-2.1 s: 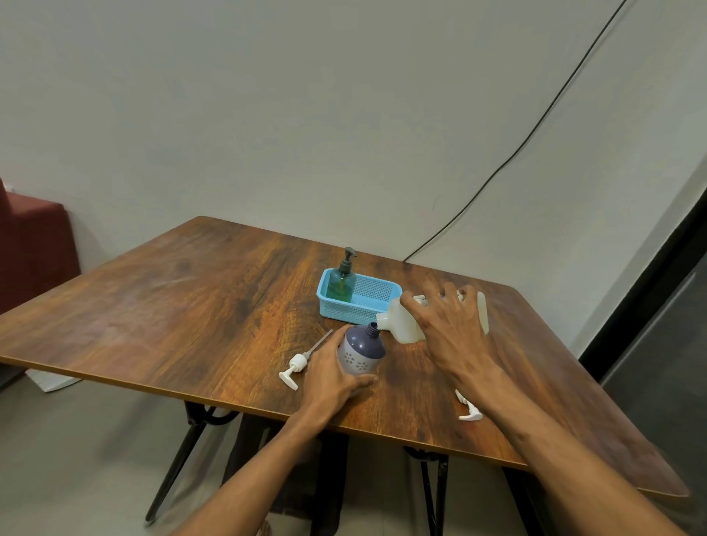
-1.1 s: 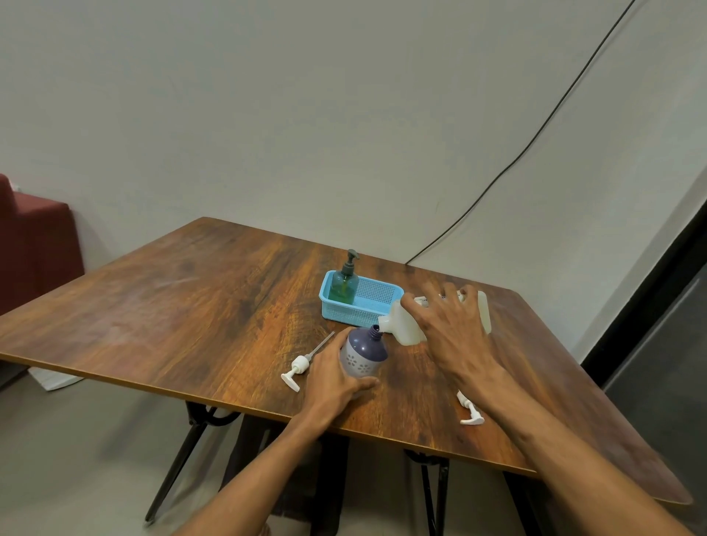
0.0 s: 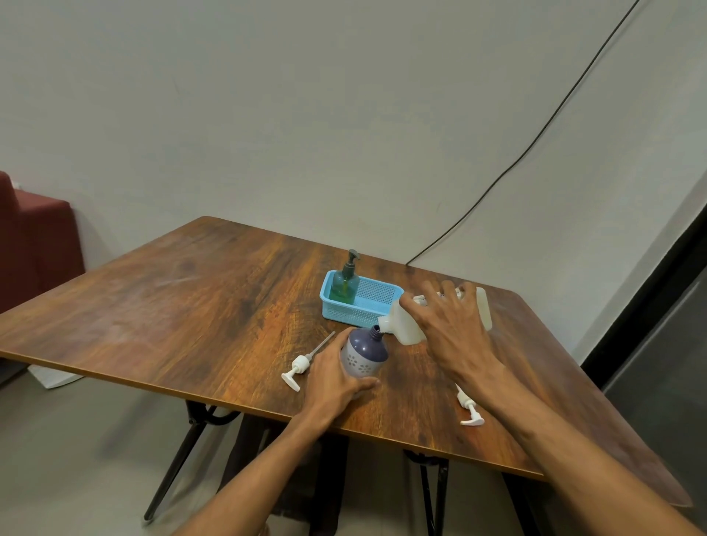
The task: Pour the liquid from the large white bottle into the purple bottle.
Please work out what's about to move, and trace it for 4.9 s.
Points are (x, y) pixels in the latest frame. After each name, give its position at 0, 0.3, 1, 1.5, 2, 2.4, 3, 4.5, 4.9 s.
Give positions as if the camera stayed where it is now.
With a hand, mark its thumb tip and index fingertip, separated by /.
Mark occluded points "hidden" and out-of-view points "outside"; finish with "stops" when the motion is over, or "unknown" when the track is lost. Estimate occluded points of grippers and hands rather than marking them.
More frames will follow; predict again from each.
large white translucent bottle: (436, 316) (436, 315) (435, 312) (434, 311) (433, 309) (433, 308) (433, 308) (435, 336) (426, 359)
right hand: (440, 348)/(418, 307) (441, 347)/(417, 307) (440, 340)/(415, 304) (440, 336)/(415, 303) (439, 336)/(415, 303) (440, 333)/(415, 302) (436, 333)/(412, 301) (424, 357)/(420, 309) (405, 366)/(439, 337)

